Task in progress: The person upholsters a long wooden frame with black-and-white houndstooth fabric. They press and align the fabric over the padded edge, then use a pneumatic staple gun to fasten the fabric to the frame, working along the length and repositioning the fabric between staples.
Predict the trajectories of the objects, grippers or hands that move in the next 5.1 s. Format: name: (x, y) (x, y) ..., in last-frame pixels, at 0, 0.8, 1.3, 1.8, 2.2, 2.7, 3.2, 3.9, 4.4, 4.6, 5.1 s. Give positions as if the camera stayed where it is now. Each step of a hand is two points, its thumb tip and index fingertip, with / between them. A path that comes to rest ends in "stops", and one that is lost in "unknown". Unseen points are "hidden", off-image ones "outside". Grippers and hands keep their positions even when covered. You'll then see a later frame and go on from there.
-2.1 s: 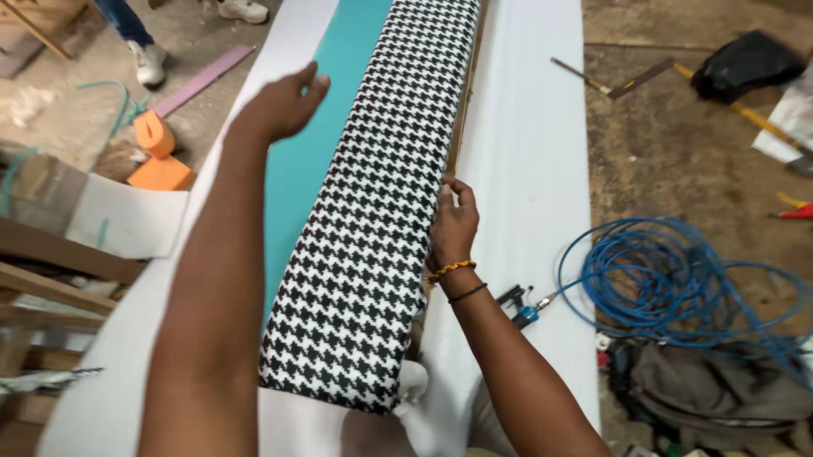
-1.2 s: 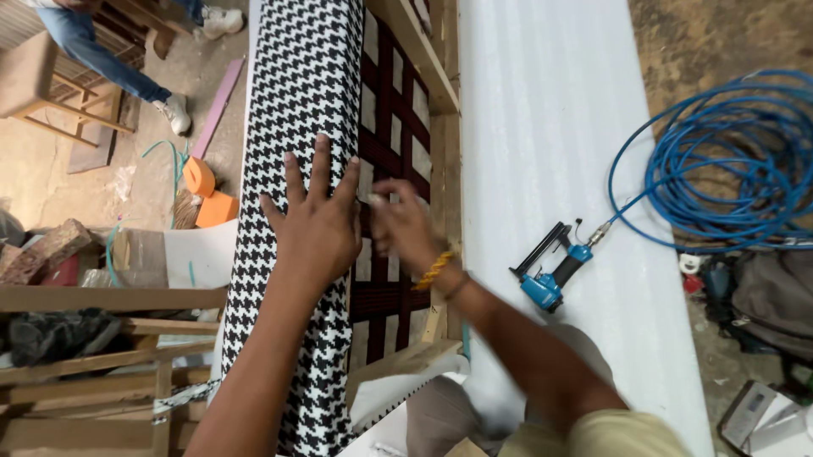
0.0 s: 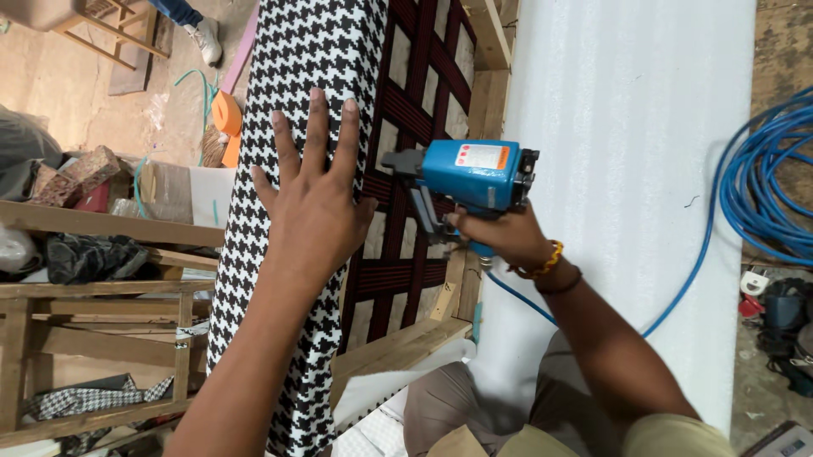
blue pneumatic staple gun: (465, 180) (436, 227) (495, 202) (572, 273) (565, 295) stops
black-and-white houndstooth fabric: (302, 203) (303, 204) (307, 202) (314, 210) (334, 213) (350, 194) (371, 155) (432, 110) (399, 110) (381, 125) (399, 124)
left hand: (372, 208)/(352, 103) (344, 211)/(351, 99) (376, 221)/(352, 98) (401, 196)/(362, 91) (430, 142)/(376, 57) (426, 92)/(362, 20) (283, 78)/outside (219, 90)/(224, 37) (319, 215)/(348, 177) (331, 340)/(355, 309) (221, 187)/(197, 118)
right hand: (453, 221)/(455, 201) (442, 259)/(443, 226) (514, 232)/(512, 207) (566, 286)/(561, 278) (409, 251)/(409, 242) (411, 194)/(410, 187) (468, 164)/(468, 143) (511, 152)/(511, 125) (565, 127)/(561, 101) (544, 148)/(538, 120) (476, 181)/(480, 155)

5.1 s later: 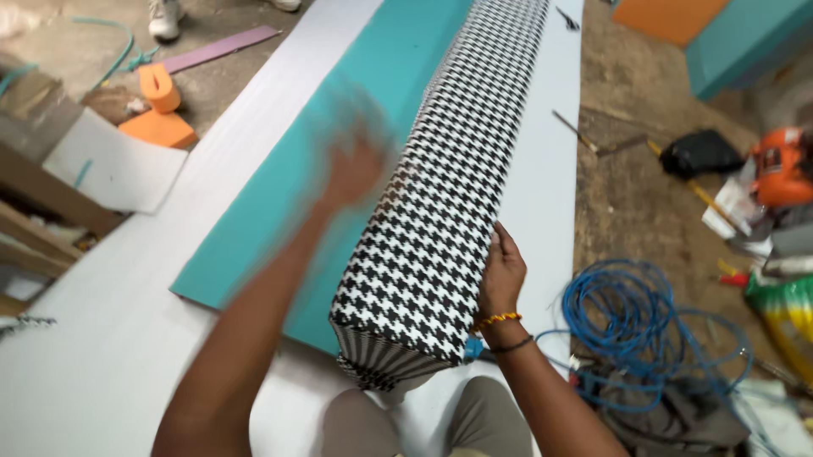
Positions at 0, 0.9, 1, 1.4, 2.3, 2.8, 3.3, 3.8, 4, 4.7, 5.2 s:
blue pneumatic staple gun: (475, 348) (475, 348) (475, 348) (475, 348) (478, 316) (493, 266) (486, 288) (485, 291) (499, 293) (516, 341) (576, 374)
black-and-white houndstooth fabric: (451, 184) (434, 188) (437, 189) (443, 198) (440, 203) (440, 204) (438, 208) (440, 201) (445, 198) (472, 275) (472, 275)
left hand: (419, 153)/(403, 103) (440, 208)/(445, 172) (451, 224)/(460, 184) (444, 252)/(460, 209) (442, 262)/(458, 210) (438, 266)/(461, 210) (437, 283)/(463, 206) (440, 284)/(461, 205) (456, 284)/(467, 204) (482, 313)/(484, 271) (478, 408)/(483, 394)
right hand: (497, 239)/(496, 226) (448, 241)/(447, 223) (448, 240)/(446, 222) (425, 264)/(420, 249) (467, 338)/(470, 337) (461, 301)/(459, 282) (455, 324)/(455, 302) (468, 328)/(465, 305) (491, 323)/(489, 302) (517, 388)/(517, 360) (572, 395)/(536, 397)

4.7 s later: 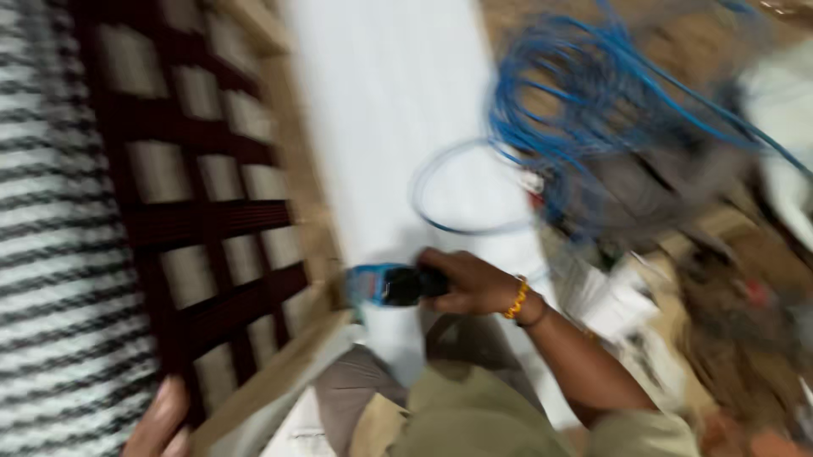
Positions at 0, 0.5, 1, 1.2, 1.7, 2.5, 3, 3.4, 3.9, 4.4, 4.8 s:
blue pneumatic staple gun: (387, 284) (419, 366) (441, 377) (435, 381) (459, 317) (381, 341) (433, 338) (438, 355) (445, 310) (441, 308) (489, 318)
strip of metal staples: hidden hidden hidden hidden hidden hidden (539, 310) (457, 324) hidden hidden hidden
left hand: (222, 414)/(198, 344) (365, 402)/(374, 372) (360, 400)/(356, 390) (344, 400)/(347, 389) (369, 397)/(371, 399) (355, 424)/(348, 415) (419, 411)/(399, 399) (432, 429)/(415, 412) (433, 421)/(429, 391) (370, 344)/(403, 321) (387, 343)/(406, 331)
right hand: (431, 309)/(424, 271) (444, 357)/(417, 363) (489, 379)/(439, 382) (482, 377)/(432, 373) (486, 290)/(455, 294) (570, 327)/(571, 329) (557, 316)/(553, 305) (471, 316)/(457, 310) (486, 262)/(453, 273) (476, 297)/(444, 296) (516, 351)/(478, 319)

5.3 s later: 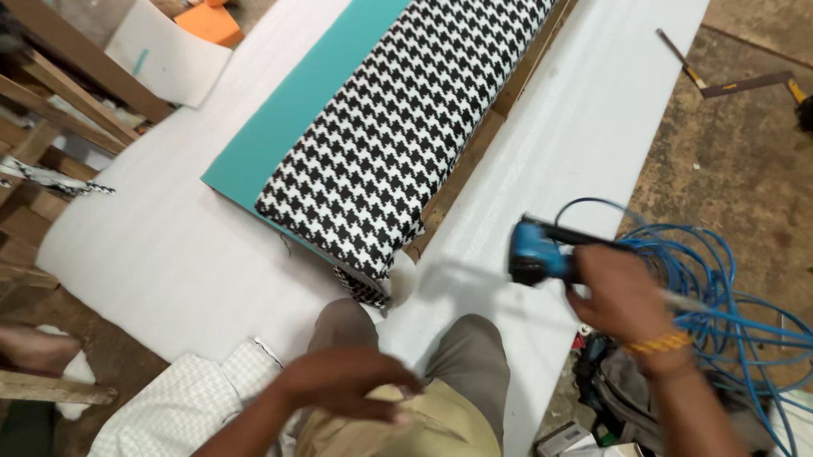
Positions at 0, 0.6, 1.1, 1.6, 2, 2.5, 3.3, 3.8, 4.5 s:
blue pneumatic staple gun: (559, 256) (485, 295) stops
black-and-white houndstooth fabric: (400, 133) (400, 133) (420, 82) (382, 96) (397, 109) (410, 88) (414, 88) (469, 96) (492, 117)
left hand: (402, 418)/(419, 384) (190, 190)/(223, 177) (335, 179)/(355, 173) (341, 92)/(373, 82) (336, 95)/(365, 83) (262, 45)/(294, 31) (356, 76)/(362, 52) (409, 153)/(416, 98) (400, 219)/(427, 175)
right hand: (577, 290)/(581, 274) (470, 293)/(476, 289) (482, 199)/(464, 216) (483, 186)/(473, 198) (498, 167)/(462, 170) (489, 179)/(450, 167) (465, 180)/(424, 164) (445, 183)/(412, 168) (457, 236)/(456, 247)

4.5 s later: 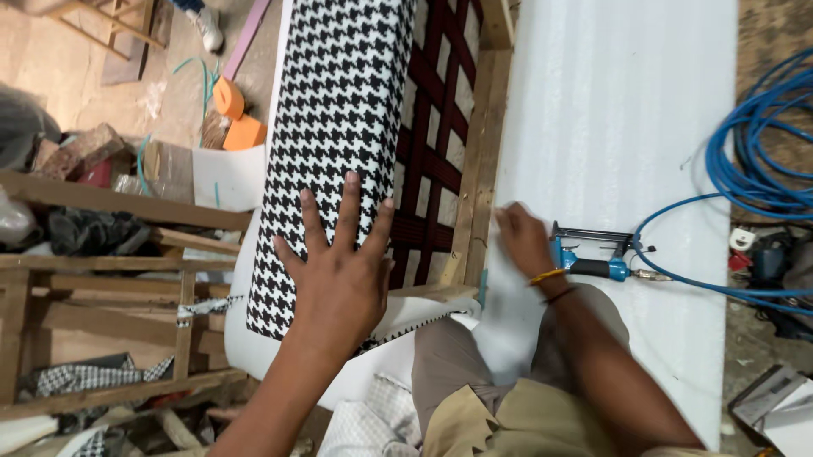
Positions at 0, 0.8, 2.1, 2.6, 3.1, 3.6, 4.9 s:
blue pneumatic staple gun: (587, 255) (562, 239) (466, 257) (552, 309) (481, 334) (481, 344) (488, 300)
black-and-white houndstooth fabric: (337, 165) (336, 177) (335, 182) (349, 158) (352, 154) (322, 178) (326, 192)
left hand: (383, 262)/(387, 207) (367, 272)/(378, 201) (361, 258)/(373, 179) (260, 177)/(255, 148) (280, 203)/(279, 174) (371, 265)/(341, 207) (384, 311)/(389, 241)
right hand: (499, 216)/(506, 225) (572, 259)/(582, 244) (477, 294)/(474, 263) (563, 346)/(557, 300) (495, 370)/(491, 343) (497, 375)/(483, 345) (491, 338)/(484, 307)

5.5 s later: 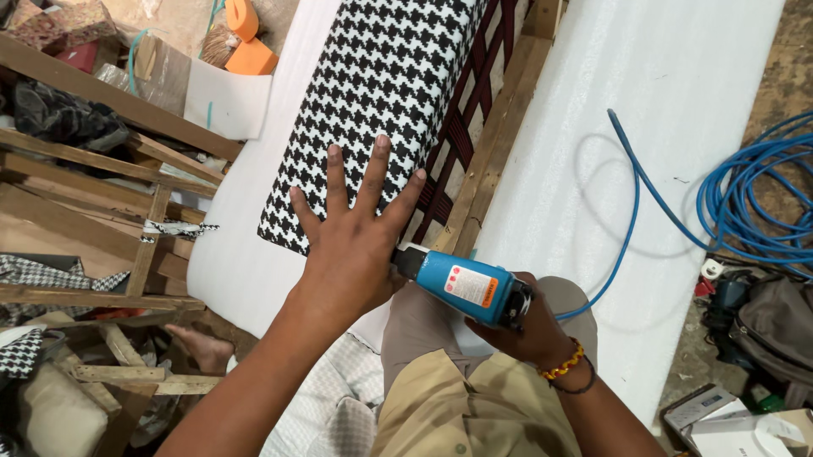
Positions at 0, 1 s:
blue pneumatic staple gun: (464, 287) (612, 280)
black-and-white houndstooth fabric: (375, 114) (413, 40)
left hand: (409, 282)/(422, 180) (405, 268)/(394, 186)
right hand: (474, 324)/(495, 280) (604, 275)/(616, 263)

